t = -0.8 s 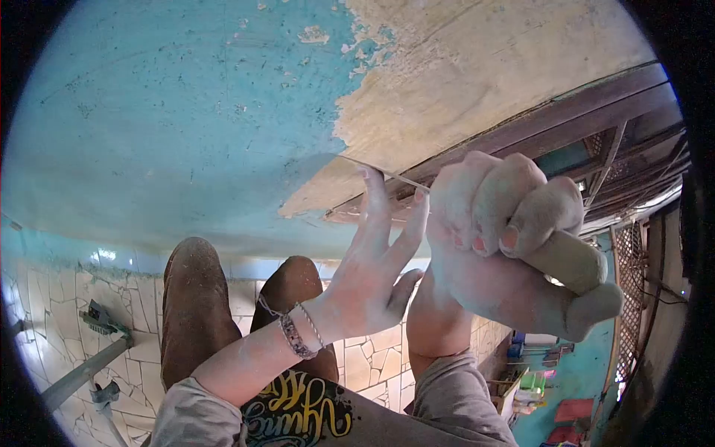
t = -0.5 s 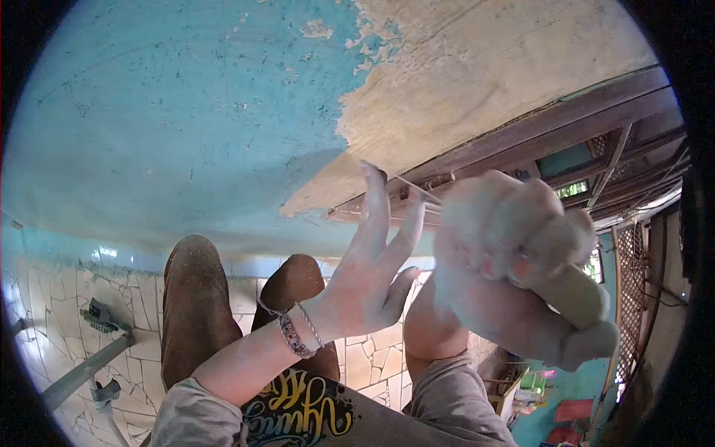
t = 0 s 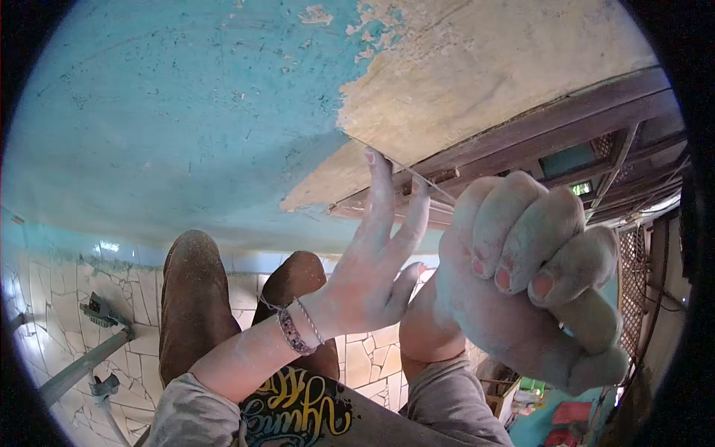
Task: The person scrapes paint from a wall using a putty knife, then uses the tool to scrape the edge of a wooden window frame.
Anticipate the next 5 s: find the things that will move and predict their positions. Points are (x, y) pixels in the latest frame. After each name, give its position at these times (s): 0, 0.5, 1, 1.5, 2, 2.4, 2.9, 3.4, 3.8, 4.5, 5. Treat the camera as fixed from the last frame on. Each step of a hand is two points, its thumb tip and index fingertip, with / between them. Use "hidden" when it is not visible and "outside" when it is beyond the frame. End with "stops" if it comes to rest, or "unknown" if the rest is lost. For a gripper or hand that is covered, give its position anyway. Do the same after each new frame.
putty knife with wooden handle: (447, 196) (443, 191) (438, 190) (441, 190) (455, 198) (440, 199) (427, 196) (426, 191) (416, 193) (413, 192) (428, 196)
left hand: (419, 260)/(442, 182) (413, 255)/(425, 168) (411, 263)/(423, 177) (412, 260)/(411, 171) (414, 260)/(416, 172) (417, 259)/(410, 170) (417, 259)/(404, 171) (414, 263)/(405, 169) (417, 269)/(401, 177) (417, 275)/(399, 177) (403, 271)/(411, 180)
right hand: (614, 373)/(556, 304) (616, 383)/(548, 310) (598, 398)/(532, 322) (609, 389)/(549, 344) (608, 389)/(566, 327) (605, 367)/(542, 301) (586, 392)/(523, 304) (594, 397)/(530, 317) (592, 406)/(563, 349) (594, 405)/(529, 305) (581, 375)/(510, 291)

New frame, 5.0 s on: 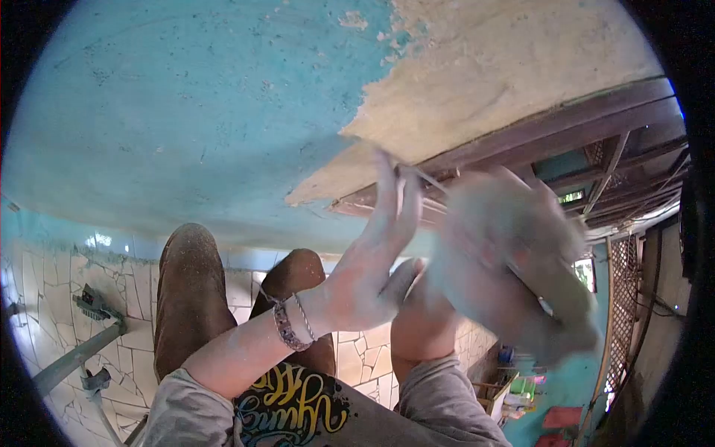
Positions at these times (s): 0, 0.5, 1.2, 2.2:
putty knife with wooden handle: (440, 187) (457, 196) (446, 199) (394, 227)
left hand: (410, 261)/(421, 174) (412, 257)/(423, 167) (414, 263)/(428, 180) (409, 277)/(414, 223)
right hand: (581, 342)/(518, 258) (587, 353)/(544, 280) (588, 359)/(529, 287) (489, 326)/(440, 310)

